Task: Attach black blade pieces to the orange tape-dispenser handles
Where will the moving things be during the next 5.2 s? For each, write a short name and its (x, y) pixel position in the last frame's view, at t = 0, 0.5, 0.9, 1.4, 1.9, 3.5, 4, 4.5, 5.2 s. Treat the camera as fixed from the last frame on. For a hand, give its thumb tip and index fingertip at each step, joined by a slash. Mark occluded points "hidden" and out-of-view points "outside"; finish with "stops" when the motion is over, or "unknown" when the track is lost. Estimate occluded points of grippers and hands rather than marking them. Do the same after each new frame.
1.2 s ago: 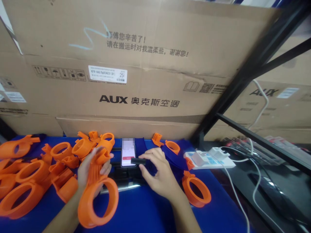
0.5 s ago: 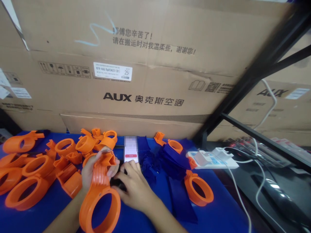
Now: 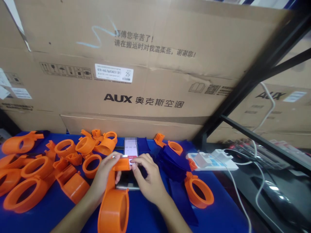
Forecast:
orange tape-dispenser handle: (114, 197) (120, 203) (100, 187) (103, 193) (114, 184) (107, 169) (99, 169) (90, 169) (90, 169)
orange tape dispenser with fitted blade: (20, 143) (20, 143) (20, 143) (20, 143) (20, 143) (28, 128) (78, 163) (126, 172) (129, 184)
thin metallic blade strip: (132, 163) (130, 165) (155, 148) hidden hidden hidden hidden hidden hidden
left hand: (120, 154)/(124, 159) (131, 166)/(130, 164) (99, 147)/(105, 147) (101, 149)/(107, 149) (104, 148)/(110, 148) (30, 122)/(30, 120) (72, 159)/(77, 150) (131, 195)/(131, 164) (128, 154)/(131, 152)
right hand: (133, 166)/(129, 166) (131, 166)/(132, 168) (155, 150)/(156, 152) (128, 190)/(126, 190) (129, 185)/(125, 172) (107, 182)/(110, 164) (98, 165)/(101, 148) (139, 156)/(137, 143) (133, 160)/(133, 164)

